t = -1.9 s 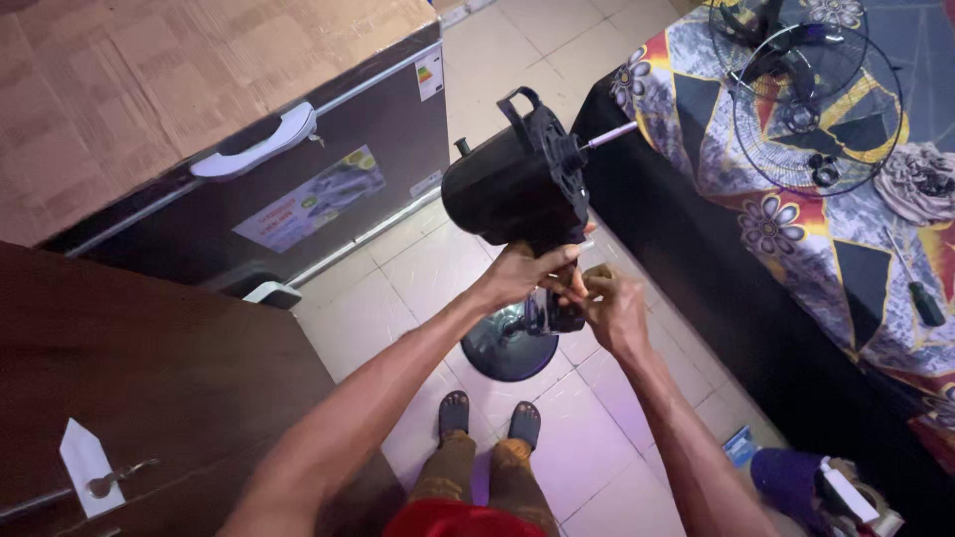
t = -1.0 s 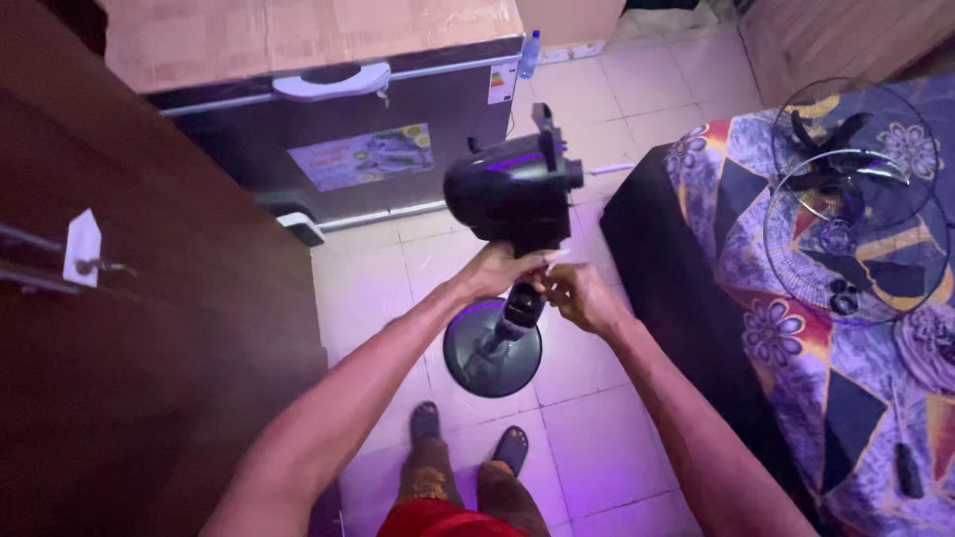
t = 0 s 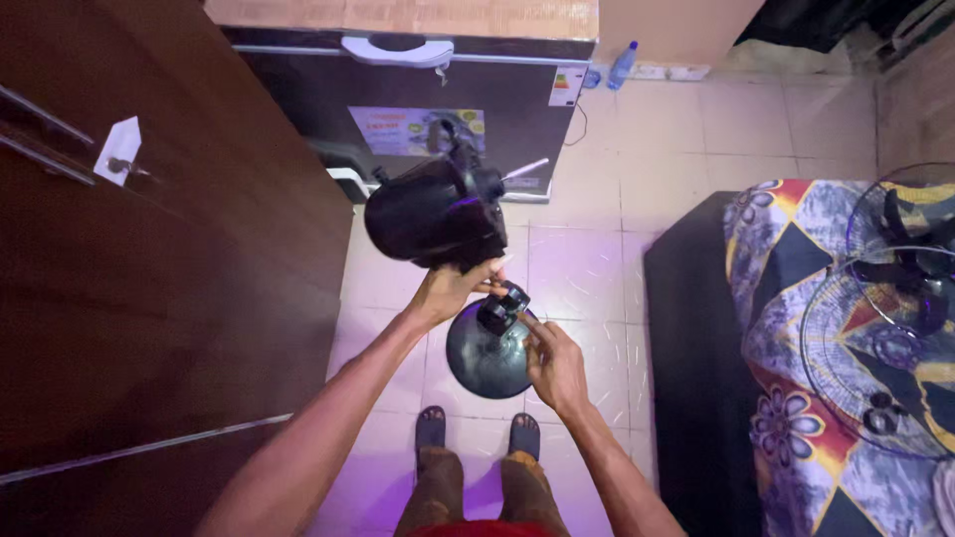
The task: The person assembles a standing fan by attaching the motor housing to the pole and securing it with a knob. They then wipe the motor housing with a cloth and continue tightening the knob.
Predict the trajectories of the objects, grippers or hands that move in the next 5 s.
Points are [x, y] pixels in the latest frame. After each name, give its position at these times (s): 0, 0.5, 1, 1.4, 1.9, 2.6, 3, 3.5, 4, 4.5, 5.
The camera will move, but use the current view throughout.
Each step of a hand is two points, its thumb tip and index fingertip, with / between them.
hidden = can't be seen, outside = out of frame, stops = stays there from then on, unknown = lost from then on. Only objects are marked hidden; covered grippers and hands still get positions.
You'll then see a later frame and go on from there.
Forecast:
black fan motor housing: [436, 213] [422, 224] [426, 224] [420, 221] [424, 202] [424, 224] [441, 238] [452, 244] [471, 243] [504, 233] [556, 222]
fan pole with round black base: [494, 345] [498, 343] [496, 344] [495, 343] [494, 343] [495, 345] [498, 346] [495, 343] [496, 346] [496, 346] [477, 335]
left hand: [493, 267]/[499, 276] [485, 264]/[493, 246] [490, 264]/[498, 246] [480, 262]/[493, 247] [484, 251]/[487, 267] [479, 268]/[482, 284] [496, 284]/[499, 281] [510, 283]/[511, 277] [514, 300]/[513, 291] [523, 307]/[523, 288] [538, 322]/[504, 275]
right hand: [531, 345]/[522, 318] [516, 343]/[504, 302] [514, 331]/[509, 304] [520, 334]/[511, 306] [483, 290]/[482, 279] [504, 297]/[490, 287] [522, 296]/[507, 290] [511, 299]/[511, 287] [534, 289]/[537, 261] [532, 253]/[553, 174] [548, 261]/[631, 205]

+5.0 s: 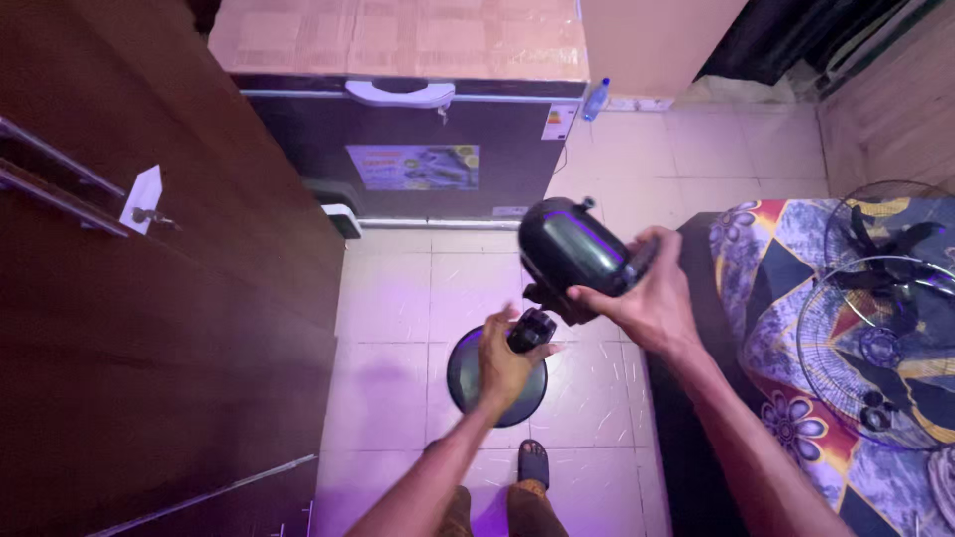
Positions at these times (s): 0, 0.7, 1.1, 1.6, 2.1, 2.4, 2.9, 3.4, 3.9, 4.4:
black fan motor housing: [579, 257] [569, 308] [569, 308] [575, 315] [582, 314] [591, 315] [592, 318] [574, 317] [566, 322] [568, 326]
fan pole with round black base: [500, 368] [463, 375] [467, 378] [465, 374] [471, 373] [479, 379] [508, 390] [490, 375] [484, 377] [506, 410]
left hand: [557, 352]/[521, 307] [540, 367]/[522, 329] [537, 361]/[525, 325] [543, 351]/[529, 331] [537, 333]/[526, 306] [544, 346]/[534, 300] [545, 356]/[542, 303] [550, 366]/[542, 352] [543, 377]/[562, 361] [576, 372]/[591, 339]
right hand: [575, 294]/[648, 239] [547, 351]/[635, 323] [547, 349]/[635, 321] [552, 360]/[636, 328] [563, 358]/[640, 321] [579, 354]/[647, 315] [584, 365]/[645, 311] [567, 362]/[625, 297] [549, 369]/[619, 301] [560, 380]/[652, 297]

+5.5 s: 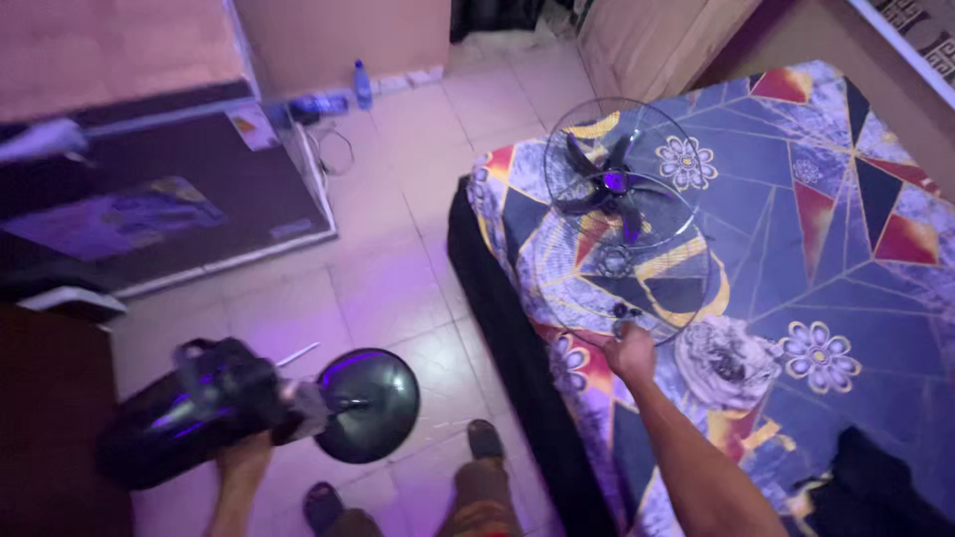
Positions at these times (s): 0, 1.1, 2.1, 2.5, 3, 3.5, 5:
black fan motor housing: [194, 413] [264, 356] [361, 278] [389, 278] [377, 287] [343, 283] [181, 311]
fan pole with round black base: [361, 406] [342, 466] [383, 415] [463, 342] [475, 322] [442, 343] [221, 484]
black plastic ring nut: [624, 328] [418, 342] [472, 318] [595, 321] [585, 316] stops
black knob with bolt: [621, 310] [621, 310] [621, 310] [621, 310] [629, 315] [626, 307] [220, 441]
left hand: [287, 409]/[274, 394] [320, 384]/[301, 365] [410, 321]/[401, 303] [450, 316]/[438, 308] [441, 311]/[436, 294] [404, 318]/[401, 304] [247, 371]/[264, 360]
right hand: [607, 339]/[618, 327] [448, 339]/[426, 327] [482, 321]/[494, 304] [582, 327]/[607, 318] [620, 325]/[631, 323] [619, 311]/[631, 322] [271, 418]/[279, 408]

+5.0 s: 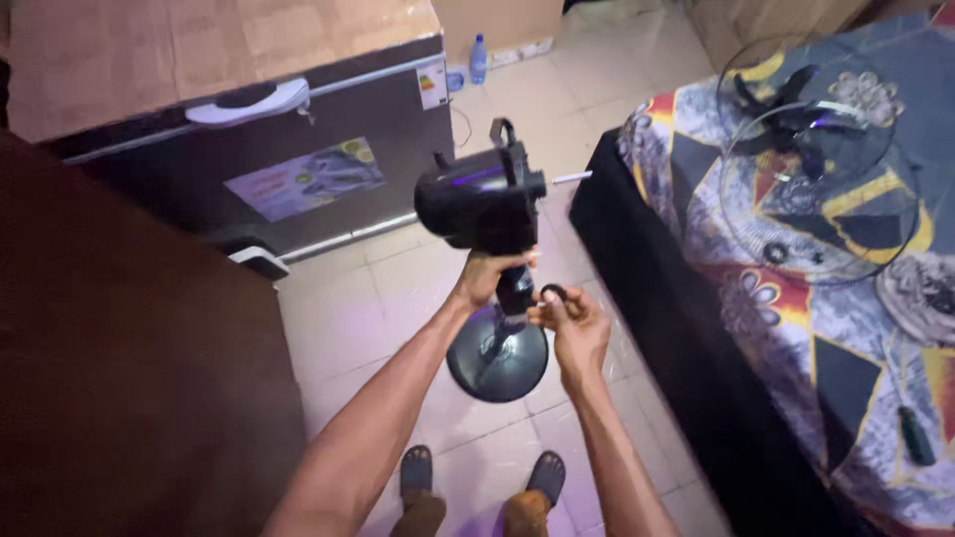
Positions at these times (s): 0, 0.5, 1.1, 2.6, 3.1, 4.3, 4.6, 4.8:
black fan motor housing: [477, 200] [501, 199] [492, 199] [519, 221] [527, 225] [519, 247] [520, 245] [513, 236]
fan pole with round black base: [498, 349] [486, 355] [493, 347] [471, 328] [459, 316] [458, 318] [454, 315] [458, 324]
black knob with bolt: [552, 294] [522, 288] [521, 274] [502, 274] [497, 285] [524, 220] [533, 198] [523, 228]
left hand: [528, 256]/[536, 251] [521, 251]/[540, 267] [516, 254]/[533, 261] [524, 279]/[536, 288] [527, 280]/[538, 295] [527, 320]/[551, 288] [527, 298]/[542, 289] [529, 291]/[541, 283]
right hand: [549, 298]/[548, 293] [526, 292]/[531, 282] [519, 280]/[532, 274] [520, 301]/[534, 296] [549, 332]/[555, 320] [523, 205]/[553, 204] [620, 242]/[614, 227] [569, 298]/[577, 284]

